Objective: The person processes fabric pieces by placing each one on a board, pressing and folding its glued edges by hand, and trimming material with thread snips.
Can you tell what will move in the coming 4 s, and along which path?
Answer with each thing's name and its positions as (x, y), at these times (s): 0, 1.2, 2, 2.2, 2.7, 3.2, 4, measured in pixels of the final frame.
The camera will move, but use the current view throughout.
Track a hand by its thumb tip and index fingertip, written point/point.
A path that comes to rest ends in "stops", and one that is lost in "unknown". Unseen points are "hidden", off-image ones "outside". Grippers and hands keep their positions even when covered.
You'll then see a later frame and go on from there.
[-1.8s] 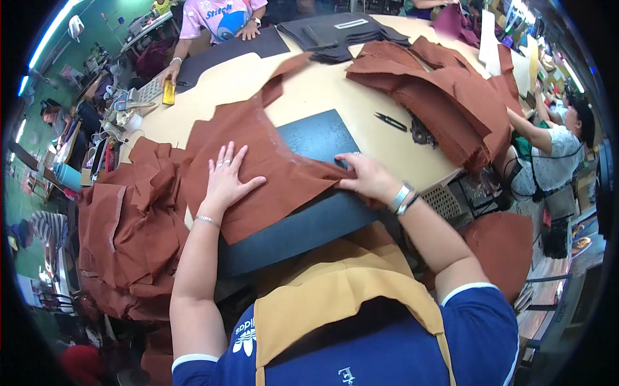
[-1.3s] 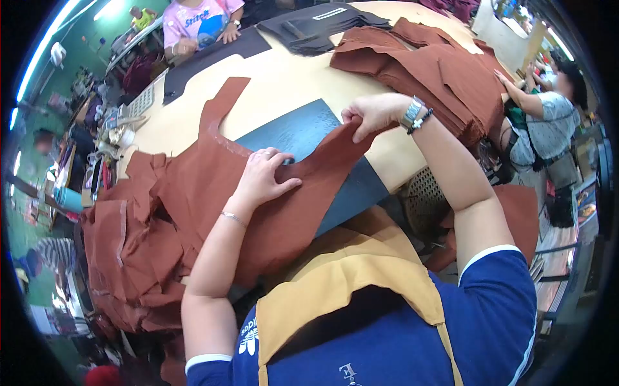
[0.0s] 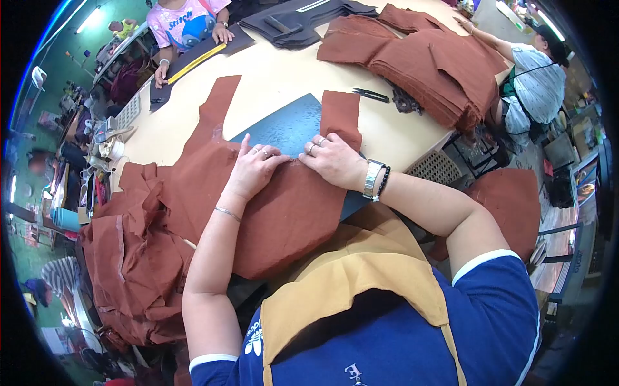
rust-brown fabric panel: (276, 205) (264, 205) (309, 186) (314, 190) (308, 197) (303, 207) (289, 216)
left hand: (275, 161)/(285, 159) (255, 152)/(258, 143) (299, 220)/(281, 179) (302, 199)/(283, 167) (272, 171)/(273, 165) (263, 192)/(264, 183) (252, 203)/(255, 195)
right hand: (315, 164)/(304, 156) (320, 165)/(314, 158) (319, 142)/(317, 129) (304, 146)/(296, 133) (299, 154)/(289, 142) (288, 186)/(280, 153) (277, 205)/(264, 181)

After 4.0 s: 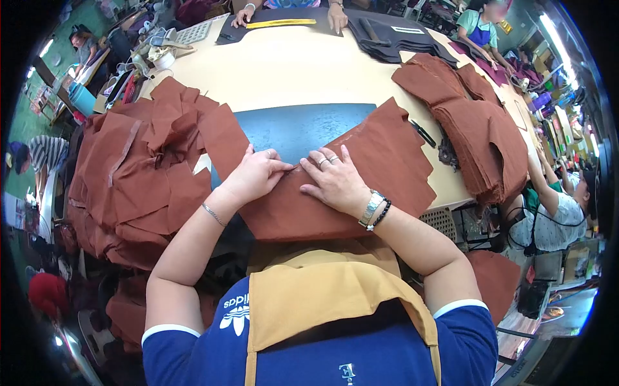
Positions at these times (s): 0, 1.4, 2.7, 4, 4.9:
rust-brown fabric panel: (309, 203) (308, 204) (148, 230) hidden hidden
rust-brown fabric panel: (116, 169) (116, 169) (116, 169) (117, 156) (305, 136)
left hand: (281, 174)/(287, 168) (248, 169)/(254, 167) (66, 267)/(66, 247) (127, 153)/(119, 152) (306, 201)/(302, 168)
right hand: (304, 187)/(303, 160) (294, 189)/(275, 168) (332, 148)/(331, 131) (336, 162)/(338, 148) (357, 138)/(365, 118)

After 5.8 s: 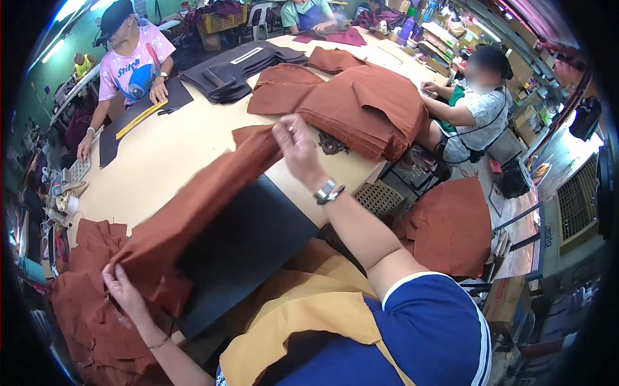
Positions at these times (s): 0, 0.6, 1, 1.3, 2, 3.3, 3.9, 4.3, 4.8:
rust-brown fabric panel: (193, 207) (210, 185) (208, 181) (206, 182) (206, 181) (199, 181) (200, 181) (190, 191) (189, 190)
black thread snips: hidden hidden (314, 146) (237, 208) (213, 261) (208, 205) (213, 199) (219, 216) (211, 216)
left hand: (115, 264)/(116, 260) (165, 236)/(170, 230) (180, 217)/(197, 211) (192, 218)/(203, 210) (199, 225)/(209, 220) (180, 217)/(190, 212) (185, 218)/(186, 212) (188, 221)/(189, 216) (188, 222)/(191, 225)
right hand: (274, 128)/(275, 127) (307, 158)/(304, 149) (318, 148)/(312, 142) (238, 219)/(243, 199) (225, 261)/(218, 253) (200, 202)/(202, 209) (207, 198)/(201, 208) (218, 208)/(212, 221) (211, 206)/(206, 222)

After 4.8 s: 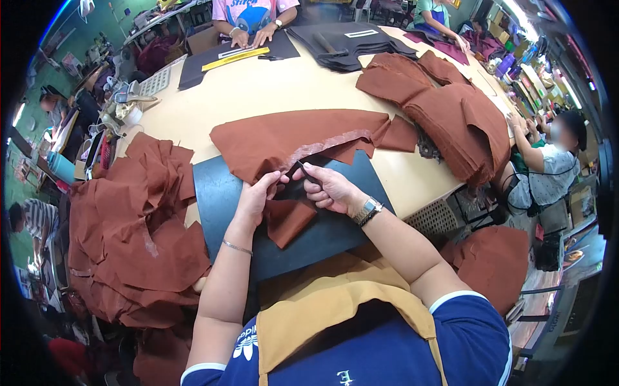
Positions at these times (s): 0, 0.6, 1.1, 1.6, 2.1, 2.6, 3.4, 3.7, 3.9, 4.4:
rust-brown fabric panel: (279, 140) (277, 142) (289, 137) (293, 133) (184, 126) (268, 162) (265, 158) stops
black thread snips: (308, 174) (309, 176) (304, 175) (381, 144) (367, 63) (391, 168) (335, 184) stops
left hand: (276, 171)/(278, 175) (275, 170)/(278, 172) (275, 169)/(277, 168) (250, 162)/(254, 164) (123, 176)/(131, 163) (311, 202)/(310, 188) (313, 173)/(312, 169) stops
right hand: (308, 163)/(296, 177) (308, 166)/(298, 180) (303, 164)/(294, 179) (383, 153)/(380, 139) (362, 68)/(367, 57) (379, 177)/(392, 162) (337, 171)/(322, 183) (337, 177)/(324, 188) stops

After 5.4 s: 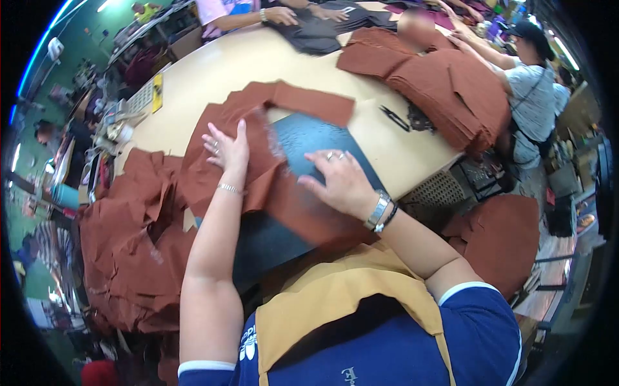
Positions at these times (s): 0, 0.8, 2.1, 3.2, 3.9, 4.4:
rust-brown fabric panel: (247, 159) (266, 210) (282, 194) (278, 198) (276, 196) (272, 212)
left hand: (242, 121)/(207, 126) (314, 192)/(305, 157) (300, 156)/(305, 156) (278, 151)/(288, 151) (278, 148)/(283, 147) (261, 199)/(237, 168)
right hand: (307, 181)/(311, 157) (366, 158)/(358, 142) (335, 154)/(329, 151) (323, 166)/(312, 157) (313, 161)/(304, 156) (327, 191)/(324, 183)

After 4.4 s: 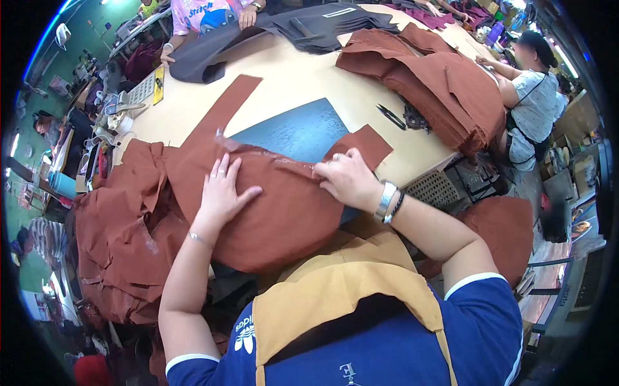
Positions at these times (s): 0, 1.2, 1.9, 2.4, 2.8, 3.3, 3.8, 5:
rust-brown fabric panel: (269, 203) (307, 198) (300, 205) (291, 213) (288, 216) (280, 221) (279, 225) (267, 225)
left hand: (258, 191)/(236, 159) (275, 166)/(272, 153) (265, 180)/(266, 173) (253, 198)/(255, 192) (251, 202)/(251, 196) (233, 212)/(237, 207) (223, 215)/(230, 211) (242, 248)/(219, 244)
right hand: (324, 184)/(321, 176) (302, 151)/(293, 139) (302, 169)/(280, 157) (287, 178)/(273, 165) (282, 188)/(266, 167) (267, 212)/(253, 194) (261, 225)/(245, 201) (287, 206)/(276, 177)

